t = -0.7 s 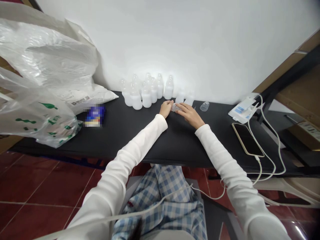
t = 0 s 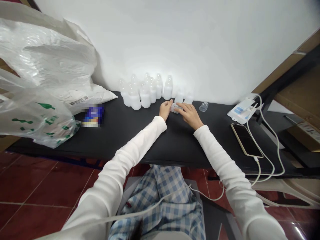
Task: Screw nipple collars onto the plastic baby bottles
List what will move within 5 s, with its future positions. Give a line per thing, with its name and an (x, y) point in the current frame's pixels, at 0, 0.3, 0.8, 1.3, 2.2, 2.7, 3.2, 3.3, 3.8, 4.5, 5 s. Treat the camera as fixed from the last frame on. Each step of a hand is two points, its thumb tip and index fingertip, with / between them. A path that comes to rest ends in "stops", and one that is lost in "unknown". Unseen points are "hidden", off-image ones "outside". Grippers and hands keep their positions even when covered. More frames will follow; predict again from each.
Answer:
clear silicone nipple: hidden (171, 106) (173, 107) (173, 107) (175, 107) (180, 108) (178, 108) (177, 110) (185, 112) stops
clear dome cap: (178, 107) (192, 101) (207, 103) (205, 105) (204, 107) stops
translucent screw collar: (145, 91) (145, 91) (145, 91) (145, 91) (145, 91) (145, 91) (145, 91) (145, 91) (145, 91) (146, 88) (146, 85)
left hand: (174, 99)/(170, 107) (168, 99)/(168, 105) (169, 100)/(169, 107) (169, 101)/(170, 106) (173, 100)/(173, 106) (181, 103)/(178, 103) (177, 100)/(176, 109) (174, 99)/(173, 109) (172, 105)/(166, 103) (153, 96)/(145, 85) (151, 99)/(141, 89)
right hand: (181, 111)/(173, 110) (190, 105)/(185, 101) (204, 103)/(209, 98) (205, 100)/(204, 101) (185, 107)/(185, 103) (180, 109)/(181, 106) (177, 109)/(177, 109) (177, 111)/(175, 112) (185, 112)/(184, 110) (183, 108)/(178, 104) (181, 111)/(177, 113)

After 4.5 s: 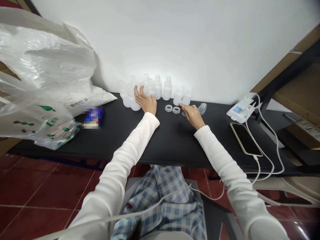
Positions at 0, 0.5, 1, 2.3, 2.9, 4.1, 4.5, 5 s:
white plastic baby bottle: (144, 97) (145, 94) (173, 104) (172, 108) (174, 106) (173, 94) (179, 96) (179, 96)
translucent screw collar: (145, 89) (145, 86) (186, 106) (183, 106) (187, 105) (206, 103) (204, 103) (183, 111)
clear dome cap: (145, 84) (145, 81) (190, 106) (188, 106) (191, 105) (210, 101) (207, 101) (189, 109)
left hand: (153, 97)/(144, 86) (151, 100)/(140, 90) (174, 107)/(181, 102) (173, 112)/(171, 104) (175, 112)/(174, 101) (174, 97)/(170, 95) (177, 100)/(176, 95) (184, 108)/(180, 112)
right hand: (183, 108)/(177, 104) (180, 111)/(177, 113) (190, 104)/(187, 105) (185, 108)/(181, 109) (185, 107)/(185, 101) (204, 103)/(209, 94) (203, 101)/(205, 96) (184, 105)/(187, 109)

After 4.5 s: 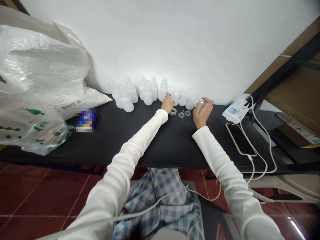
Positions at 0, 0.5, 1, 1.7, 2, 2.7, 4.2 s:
translucent screw collar: (200, 104) (179, 112) (168, 111) (159, 110) (161, 111) (167, 113) (168, 118)
clear silicone nipple: hidden hidden hidden (160, 109) (163, 110) (170, 113) (190, 117)
clear dome cap: (203, 103) (185, 111) (173, 111) (200, 105) stops
left hand: (173, 101)/(173, 96) (180, 109)/(176, 114) (171, 104)/(166, 111) (160, 103)/(156, 110) (162, 104)/(160, 110) (171, 113)/(164, 112) (162, 109)/(161, 103)
right hand: (199, 103)/(201, 97) (180, 107)/(183, 111) (175, 114)/(169, 112) (197, 102)/(199, 95) (197, 105)/(201, 103) (171, 116)/(169, 112) (190, 109)/(189, 113)

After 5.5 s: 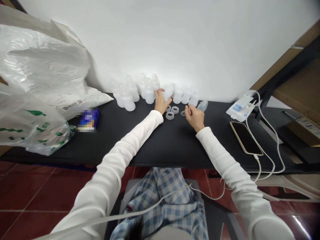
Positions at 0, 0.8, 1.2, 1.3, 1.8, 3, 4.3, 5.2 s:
white plastic baby bottle: (167, 93) (172, 114) (169, 112) (162, 110) (162, 112) (166, 94) (174, 99) (174, 99)
nipple collar with clear cap: (173, 86) (186, 110) (183, 111) (177, 111) (178, 112) (196, 105) (177, 115) (173, 113)
left hand: (170, 98)/(165, 92) (171, 120)/(173, 115) (165, 105)/(165, 107) (156, 99)/(160, 107) (156, 100)/(159, 107) (169, 98)/(165, 93) (175, 111)/(171, 115) (171, 104)/(165, 113)
right hand: (186, 106)/(189, 114) (192, 100)/(187, 110) (184, 106)/(182, 111) (177, 112)/(177, 112) (176, 114)/(176, 109) (190, 104)/(196, 103) (174, 113)/(181, 116) (170, 116)/(173, 113)

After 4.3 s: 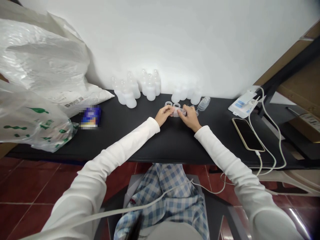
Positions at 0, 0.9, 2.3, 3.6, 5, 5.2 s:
left hand: (177, 107)/(173, 112) (173, 100)/(167, 110) (176, 107)/(170, 113) (176, 108)/(170, 112) (176, 106)/(171, 110) (175, 104)/(169, 110)
right hand: (176, 110)/(183, 113) (172, 113)/(175, 110) (173, 114)/(177, 113) (174, 111)/(176, 110) (174, 112)/(177, 108) (172, 114)/(174, 106)

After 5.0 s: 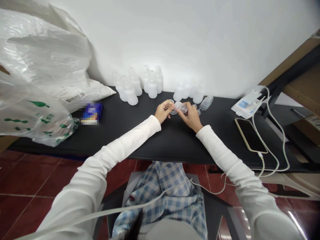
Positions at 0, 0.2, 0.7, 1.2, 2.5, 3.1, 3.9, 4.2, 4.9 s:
right hand: (176, 111)/(178, 106) (174, 113)/(175, 104) (182, 110)/(173, 104) (175, 113)/(179, 101) (177, 110)/(178, 105) (181, 111)/(172, 107) (179, 109)/(180, 105) stops

